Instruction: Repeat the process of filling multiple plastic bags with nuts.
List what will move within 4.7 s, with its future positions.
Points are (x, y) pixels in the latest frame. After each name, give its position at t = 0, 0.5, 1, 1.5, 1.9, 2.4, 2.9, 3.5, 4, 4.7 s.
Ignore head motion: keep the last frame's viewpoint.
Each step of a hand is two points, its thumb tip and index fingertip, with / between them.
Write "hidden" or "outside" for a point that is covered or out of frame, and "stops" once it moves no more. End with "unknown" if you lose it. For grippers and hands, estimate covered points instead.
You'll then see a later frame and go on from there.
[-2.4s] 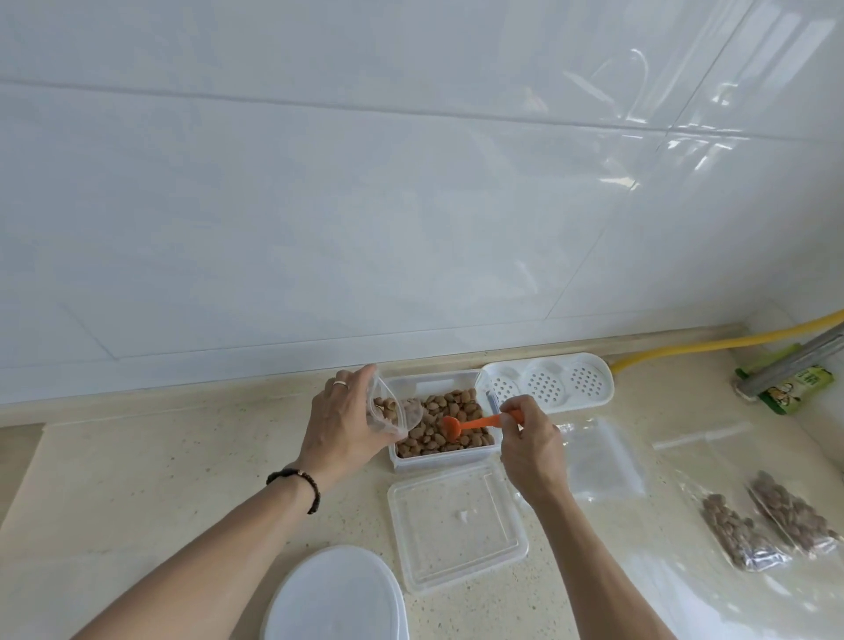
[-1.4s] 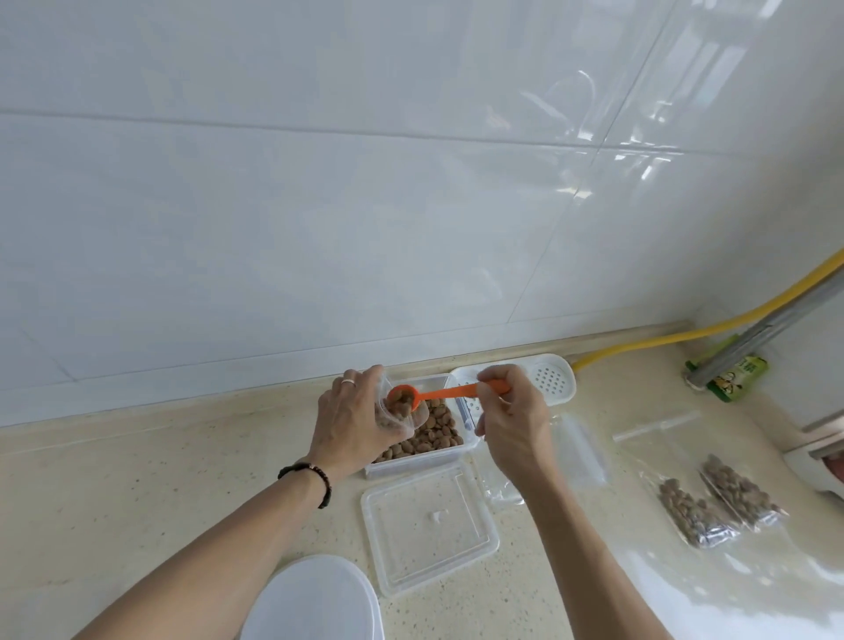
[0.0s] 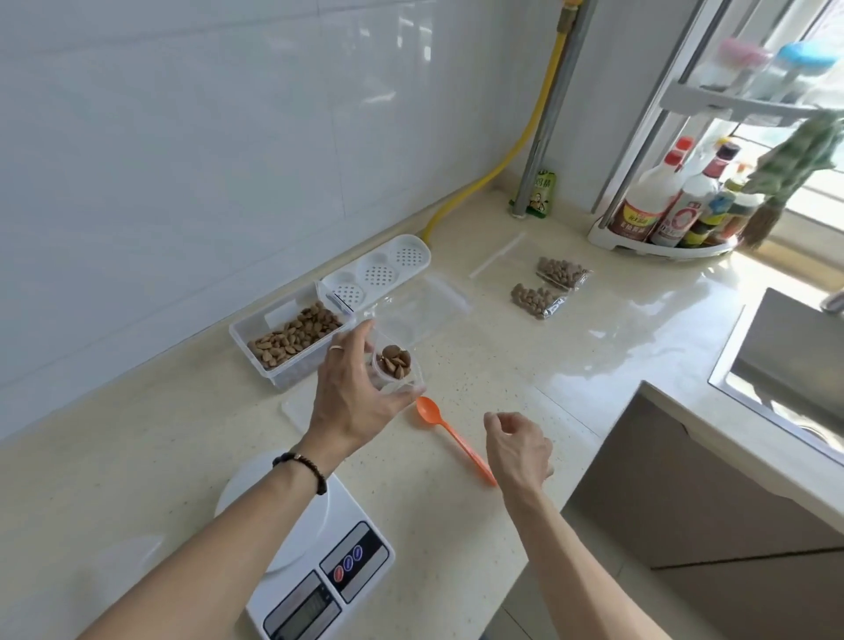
clear plastic bag for nuts: (394, 366) (351, 340) (307, 395) (287, 481) (278, 497) (278, 497) (278, 497) (278, 497) (249, 451) (212, 412)
left hand: (425, 386)/(374, 320) (397, 374)/(318, 293) (288, 399)/(294, 405) (259, 458)/(254, 460) (227, 493)/(216, 466) (224, 543)/(199, 503) (228, 520)/(206, 479) (328, 414)/(316, 402) (270, 369)/(252, 396) (205, 299)/(208, 329)
right hand: (493, 411)/(485, 421) (392, 313)/(394, 329) (349, 292)/(346, 310) (360, 425)/(359, 433) (346, 409)/(363, 382) (280, 456)/(289, 398) (297, 428)/(312, 381) (381, 443)/(384, 448) (321, 405)/(321, 417) (257, 320)/(261, 348)

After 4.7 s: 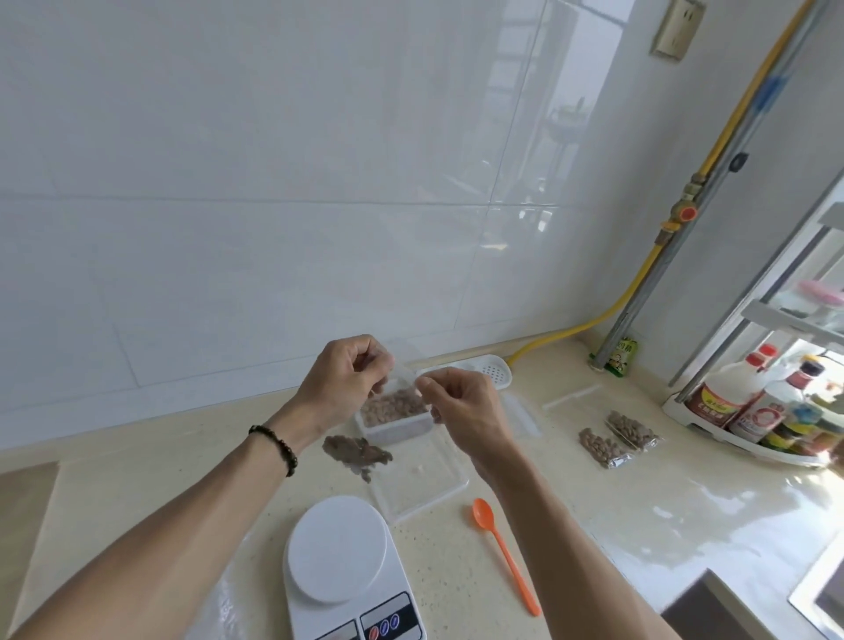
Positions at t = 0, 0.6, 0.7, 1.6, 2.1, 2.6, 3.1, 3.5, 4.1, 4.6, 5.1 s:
clear plastic bag for nuts: (373, 429) (400, 425) (402, 421) (542, 390) (597, 421) (595, 435) stops
clear plastic bag for nuts: hidden hidden hidden hidden hidden hidden (503, 417) (512, 413) (488, 415) (347, 532) (354, 542)
left hand: (390, 357)/(385, 375) (426, 352)/(418, 370) (424, 348)/(415, 365) (511, 335)/(513, 342) (570, 387)/(571, 391) (562, 391)/(551, 376) (496, 433)/(481, 393) (500, 423)/(491, 376) (457, 410)/(456, 393) (307, 478)/(320, 471) (325, 511)/(322, 484)
right hand: (416, 379)/(415, 398) (433, 365)/(436, 380) (435, 362)/(438, 374) (558, 431)/(556, 430) (623, 438)/(635, 441) (626, 433)/(643, 434) (513, 412)/(530, 402) (531, 400)/(531, 403) (526, 402)/(522, 400) (399, 549)/(403, 553) (409, 547)/(418, 569)

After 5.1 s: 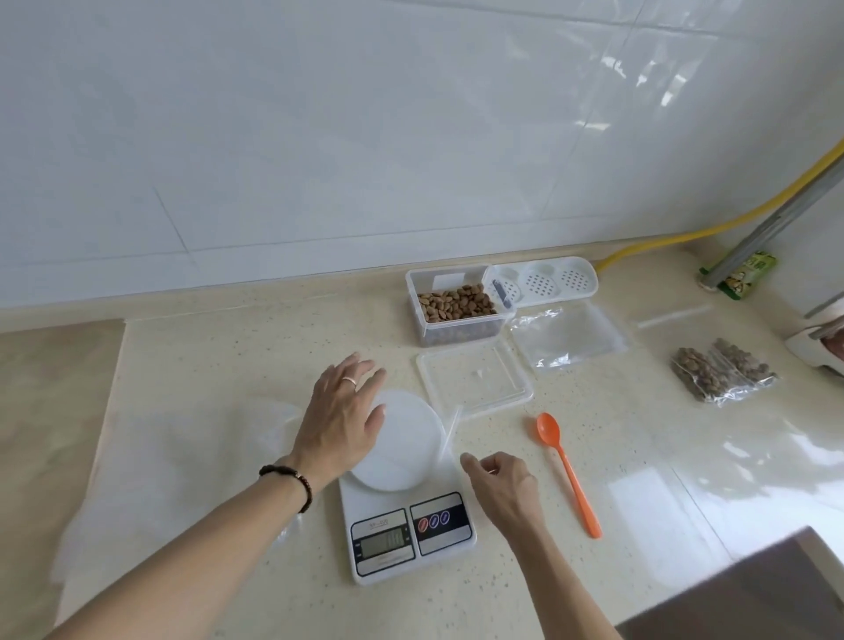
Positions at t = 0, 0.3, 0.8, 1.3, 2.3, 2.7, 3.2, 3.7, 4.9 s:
orange plastic spoon: (568, 471) (568, 471) (568, 471) (568, 471) (547, 440) (492, 409) (518, 346) (526, 291) (476, 270)
clear plastic bag for nuts: (406, 435) (406, 435) (406, 435) (406, 435) (406, 435) (406, 435) (455, 371) (466, 322) (430, 294)
left hand: (379, 404)/(377, 375) (365, 526)/(340, 467) (375, 567)/(338, 488) (377, 568)/(339, 487) (424, 423)/(416, 385) (413, 386)/(415, 355) (427, 320)/(436, 338) (424, 290)/(435, 304) (437, 320)/(427, 246)
right hand: (466, 452)/(474, 475) (454, 515)/(469, 485) (448, 567)/(449, 516) (444, 566)/(446, 517) (550, 451)/(543, 456) (466, 426)/(464, 427) (487, 378)/(481, 364) (506, 324)/(498, 314) (446, 278)/(453, 284)

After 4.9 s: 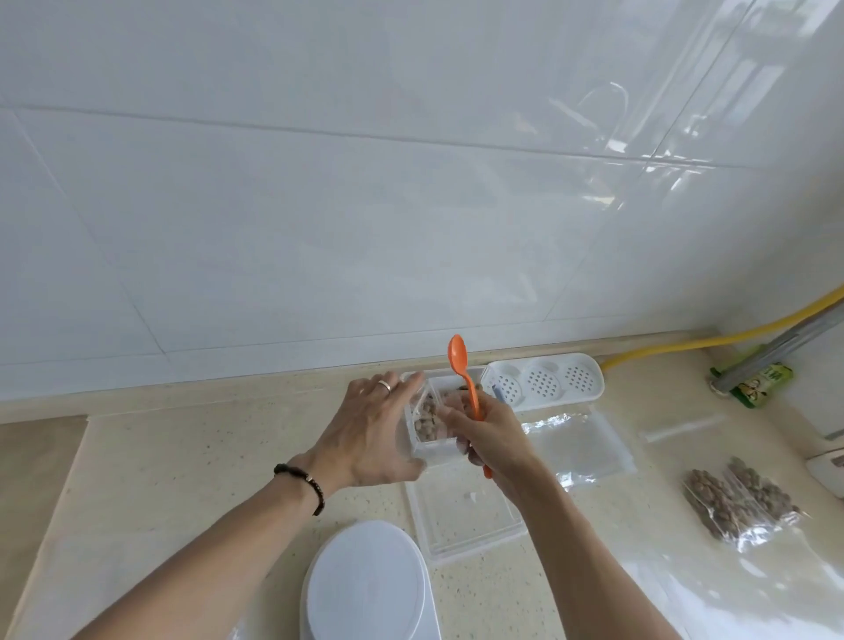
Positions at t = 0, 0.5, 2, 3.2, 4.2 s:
orange plastic spoon: (473, 399) (480, 411) (522, 384) (511, 364) (497, 414)
clear plastic bag for nuts: (422, 422) (393, 407) (437, 401) (426, 396) (405, 406)
left hand: (427, 463)/(421, 369) (414, 443)/(389, 370) (446, 424)/(426, 367) (447, 416)/(417, 350) (410, 427)/(399, 368)
right hand: (440, 411)/(448, 417) (490, 427)/(479, 435) (554, 385)/(550, 376) (539, 360)/(535, 355) (528, 423)/(524, 418)

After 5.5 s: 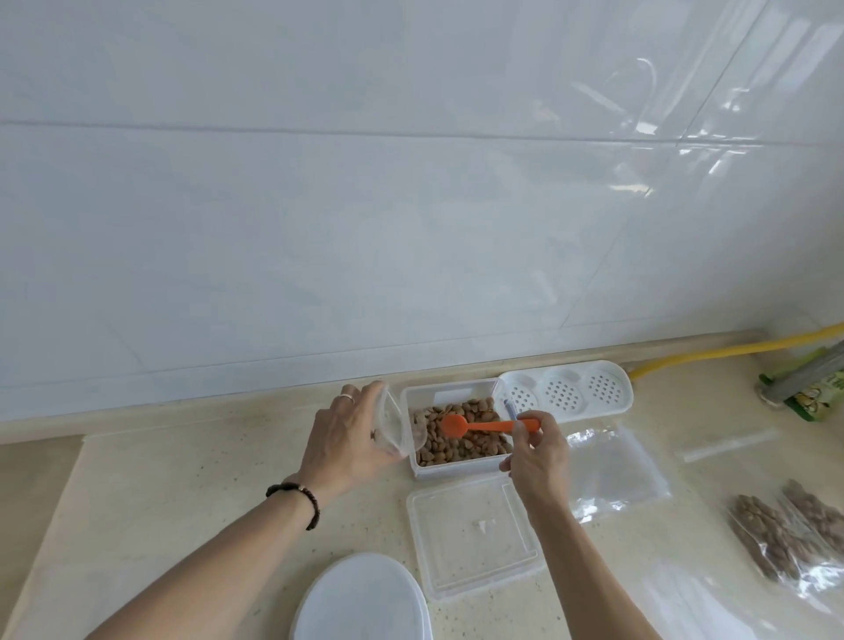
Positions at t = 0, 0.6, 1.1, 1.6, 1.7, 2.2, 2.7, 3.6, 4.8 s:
orange plastic spoon: (491, 426) (484, 432) (486, 396) (520, 404) (520, 418) (478, 433) (509, 409) (612, 551) outside
clear plastic bag for nuts: (394, 424) (398, 422) (427, 413) (414, 416) (407, 419) (401, 426) (418, 418) (487, 501) outside
left hand: (407, 447)/(386, 383) (408, 443)/(386, 380) (446, 431)/(415, 372) (433, 438)/(402, 378) (434, 443)/(398, 385) (413, 449)/(392, 384) (424, 434)/(405, 384) (522, 551)/(477, 439) outside/(501, 507)
right hand: (521, 420)/(514, 419) (522, 438)/(515, 433) (525, 386)/(518, 387) (555, 398)/(547, 399) (550, 413)/(542, 412) (511, 432)/(504, 429) (552, 417)/(547, 411) (666, 620)/(680, 615) (561, 591)/(547, 624)

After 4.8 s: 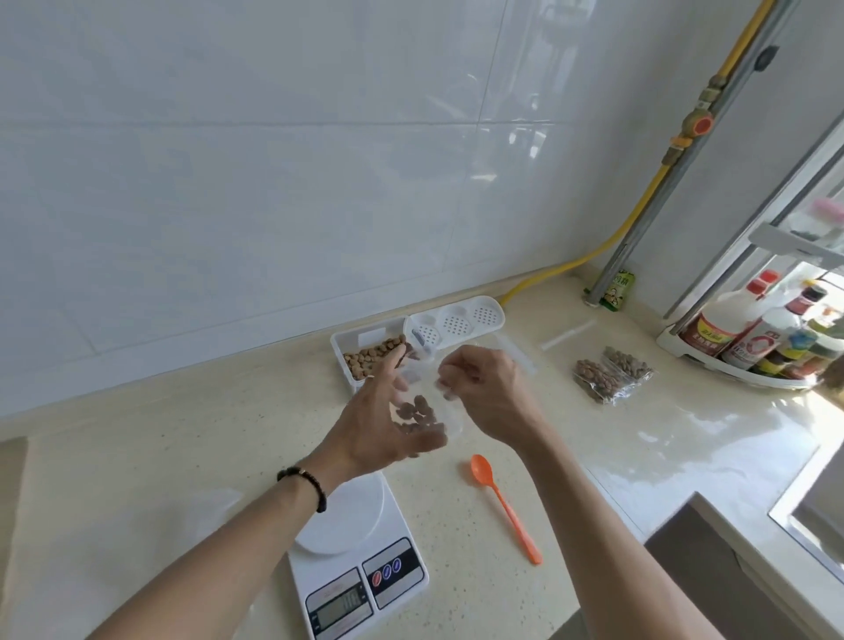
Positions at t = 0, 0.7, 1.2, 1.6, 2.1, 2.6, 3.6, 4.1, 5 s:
clear plastic bag for nuts: (418, 406) (345, 485) (336, 497) (336, 497) (336, 497) (336, 497) (362, 411) (372, 403) (450, 391)
left hand: (448, 434)/(410, 348) (323, 458)/(323, 457) (305, 474)/(295, 447) (296, 516)/(280, 478) (302, 518)/(283, 472) (389, 451)/(381, 415) (377, 340)/(366, 365) (382, 340)/(376, 357) (450, 320)/(448, 332)
right hand: (449, 370)/(442, 382) (414, 454)/(413, 467) (403, 443)/(421, 417) (360, 465)/(373, 424) (365, 461)/(377, 421) (455, 471)/(462, 463) (418, 379)/(415, 401) (412, 360)/(412, 380) (478, 332)/(479, 350)

